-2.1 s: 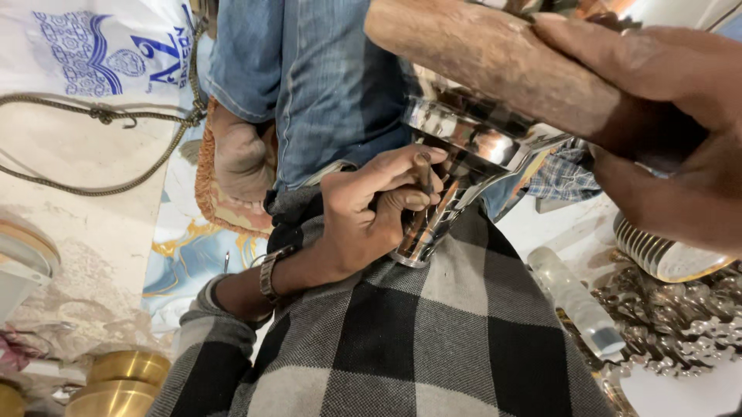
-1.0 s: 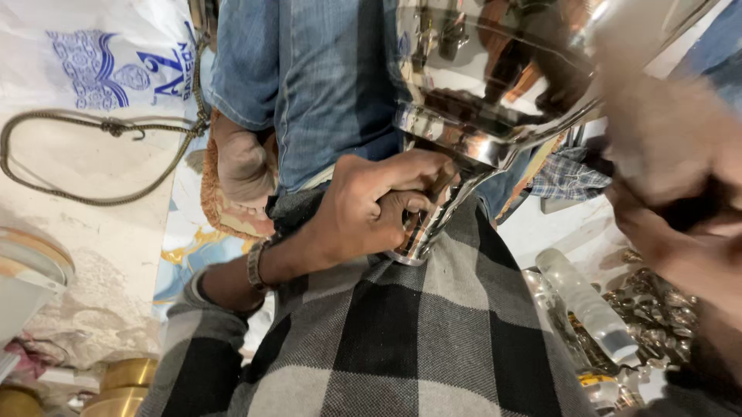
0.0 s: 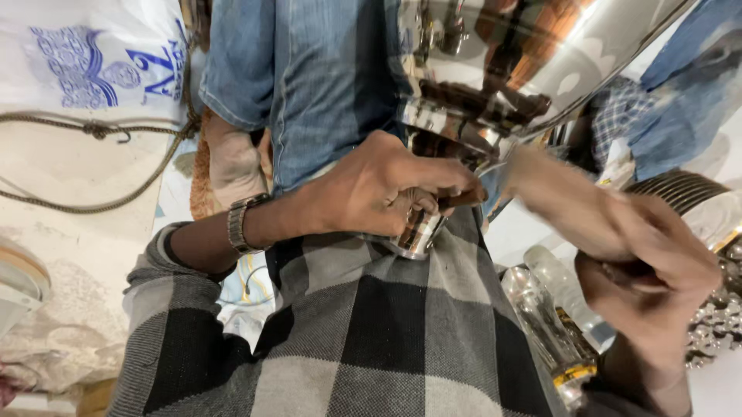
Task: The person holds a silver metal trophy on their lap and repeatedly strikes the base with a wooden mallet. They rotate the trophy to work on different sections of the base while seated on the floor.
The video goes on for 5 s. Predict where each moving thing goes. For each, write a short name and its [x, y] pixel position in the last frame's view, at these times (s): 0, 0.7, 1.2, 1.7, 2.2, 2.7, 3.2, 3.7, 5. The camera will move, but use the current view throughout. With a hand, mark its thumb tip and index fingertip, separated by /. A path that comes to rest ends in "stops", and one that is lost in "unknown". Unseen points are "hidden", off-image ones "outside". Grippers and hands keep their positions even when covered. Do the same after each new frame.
wooden mallet stick: [574, 208] [651, 228] [541, 130] [499, 112] [521, 69] [510, 157] [589, 166] [603, 154] [512, 173]
small metal chisel: [464, 199] [446, 193] [434, 177] [405, 178] [417, 175] [439, 184] [460, 193] [435, 152] hidden
silver metal trophy: [499, 60] [493, 69] [495, 60] [493, 44] [471, 113] [495, 63] [496, 61] [498, 59] [487, 53]
left hand: [430, 217]/[469, 184] [418, 191]/[462, 177] [401, 187]/[440, 168] [399, 189]/[411, 162] [407, 180]/[421, 154] [411, 182]/[435, 167] [425, 202]/[457, 177] [422, 171]/[448, 144] [409, 192]/[447, 175]
right hand: [591, 260]/[599, 217] [589, 245]/[619, 231] [587, 203]/[557, 158] [582, 135]/[534, 71] [579, 139]/[549, 54] [603, 178]/[551, 136] [600, 234]/[589, 184] [550, 215]/[577, 182] [582, 222]/[559, 164]

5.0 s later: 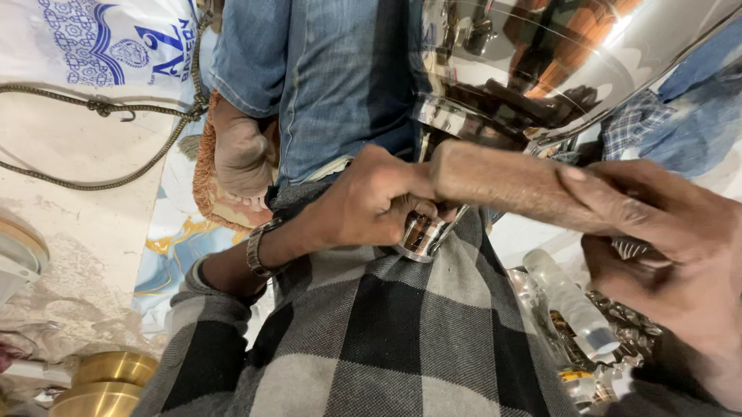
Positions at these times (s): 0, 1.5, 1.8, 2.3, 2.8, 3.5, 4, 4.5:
wooden mallet stick: [527, 188] [708, 136] [664, 145] [534, 182] [631, 201] [528, 186] [595, 233] [570, 167]
small metal chisel: hidden [395, 131] [472, 148] [545, 191] [530, 194] [552, 195] [554, 205] [536, 180]
silver metal trophy: [516, 64] [520, 55] [545, 52] [580, 60] [611, 23] [588, 45] stops
left hand: [421, 199]/[462, 186] [405, 154]/[406, 117] [469, 168]/[484, 134] [498, 194]/[563, 171] [492, 205]/[549, 175] [489, 188]/[566, 179] [493, 187]/[574, 186] [483, 199]/[551, 168]
right hand: [595, 242]/[578, 184] [629, 203]/[632, 145] [568, 222]/[563, 186] [509, 216]/[528, 210] [601, 231]/[627, 205] [516, 223]/[525, 211] [524, 230]/[536, 229] [588, 215]/[598, 209]

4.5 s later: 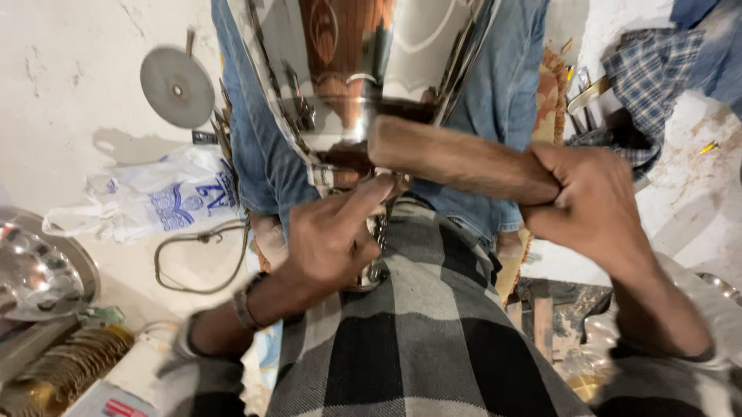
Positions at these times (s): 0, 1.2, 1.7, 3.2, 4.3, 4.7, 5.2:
wooden mallet stick: [466, 160] [390, 171] [479, 195] [473, 209] [468, 180] [387, 157] [352, 94]
small metal chisel: [394, 189] hidden [412, 195] [421, 213] [394, 197] [353, 204] [335, 198]
silver metal trophy: [359, 81] [360, 70] [361, 75] [363, 91] [360, 86] [349, 84] [344, 136]
left hand: [362, 220]/[385, 176] [357, 225]/[360, 191] [362, 217]/[406, 181] [364, 207]/[414, 195] [353, 225]/[382, 183] [335, 209]/[334, 181] [324, 202]/[324, 181]
right hand: [515, 198]/[520, 189] [497, 179]/[502, 161] [499, 222]/[502, 215] [473, 244]/[486, 237] [498, 220]/[485, 195] [475, 164]/[483, 148] [445, 144]/[451, 127]

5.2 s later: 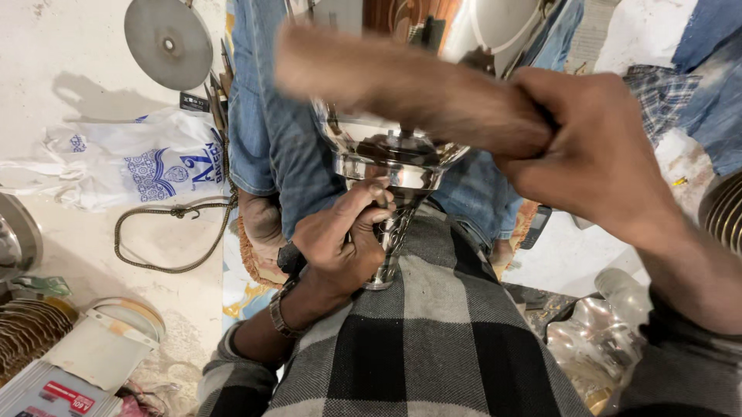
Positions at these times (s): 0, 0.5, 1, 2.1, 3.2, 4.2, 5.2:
wooden mallet stick: [415, 90] [511, 211] [490, 218] [502, 211] [387, 111] [536, 288] [528, 208]
small metal chisel: [380, 197] [439, 214] [443, 217] hidden [367, 192] [428, 253] [405, 212]
silver metal trophy: [400, 133] [408, 87] [407, 89] [404, 86] [378, 60] [394, 85] [387, 90]
left hand: [364, 199]/[374, 178] [386, 222]/[430, 201] [388, 210]/[443, 198] [371, 213]/[423, 193] [352, 204]/[360, 182] [385, 227]/[433, 233] [362, 208]/[404, 193]
right hand: [506, 157]/[514, 142] [508, 237]/[515, 220] [480, 253]/[493, 244] [532, 241]/[537, 238] [479, 156]/[490, 131] [497, 262]/[505, 265] [486, 249]/[508, 234]

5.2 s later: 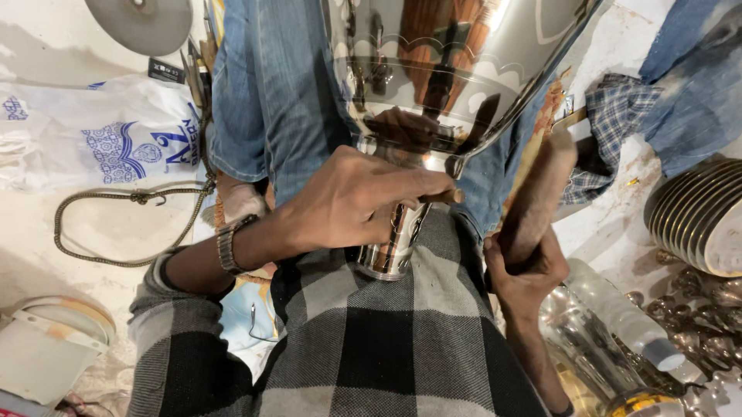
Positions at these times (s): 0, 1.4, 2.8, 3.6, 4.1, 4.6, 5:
wooden mallet stick: [538, 199] [497, 96] [523, 169] [502, 261] [525, 108] [511, 26] [441, 96]
small metal chisel: [443, 198] [397, 176] [421, 194] [428, 247] [387, 187] [385, 182] [359, 180]
silver metal trophy: [435, 72] [437, 68] [439, 55] [432, 65] [431, 55] [422, 67] [437, 38]
left hand: [391, 194]/[448, 178] [381, 185]/[395, 158] [394, 221]/[414, 182] [399, 218]/[441, 240] [362, 192]/[389, 160] [371, 188]/[389, 161] [365, 187]/[360, 157]
right hand: [495, 238]/[518, 223] [567, 172]/[551, 147] [569, 219]/[574, 187] [515, 274]/[537, 270] [519, 190]/[552, 126] [567, 143]/[516, 109] [546, 125]/[479, 67]

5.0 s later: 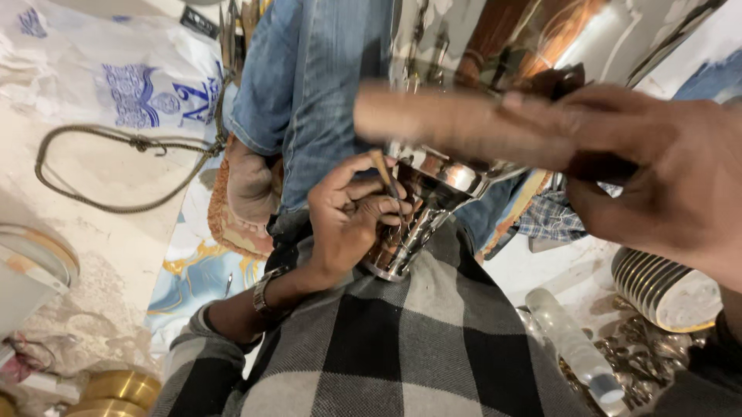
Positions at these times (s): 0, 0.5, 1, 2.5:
wooden mallet stick: [487, 130] [463, 118] [486, 166] [517, 270]
small metal chisel: [388, 185] [389, 198] [407, 205] [446, 249]
left hand: [392, 193]/[394, 165] [390, 197]/[383, 171] [394, 200]/[408, 181] [406, 235]/[470, 241]
right hand: [573, 178]/[529, 114] [558, 167]/[505, 102] [555, 189]/[503, 113] [515, 291]/[548, 281]

